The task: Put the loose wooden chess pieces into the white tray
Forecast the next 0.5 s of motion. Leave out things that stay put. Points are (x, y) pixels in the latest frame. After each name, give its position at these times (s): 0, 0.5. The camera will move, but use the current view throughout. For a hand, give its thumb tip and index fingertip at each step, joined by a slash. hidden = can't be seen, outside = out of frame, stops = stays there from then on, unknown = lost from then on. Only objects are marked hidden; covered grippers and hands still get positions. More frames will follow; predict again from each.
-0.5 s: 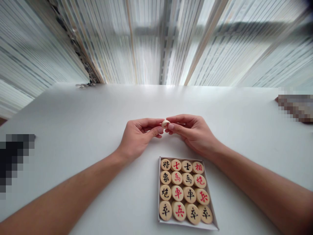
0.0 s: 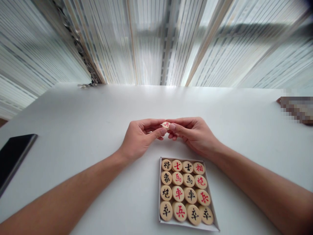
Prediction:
left hand: (172, 130)/(169, 122) (168, 125)/(168, 124)
right hand: (168, 128)/(163, 122) (168, 128)/(166, 131)

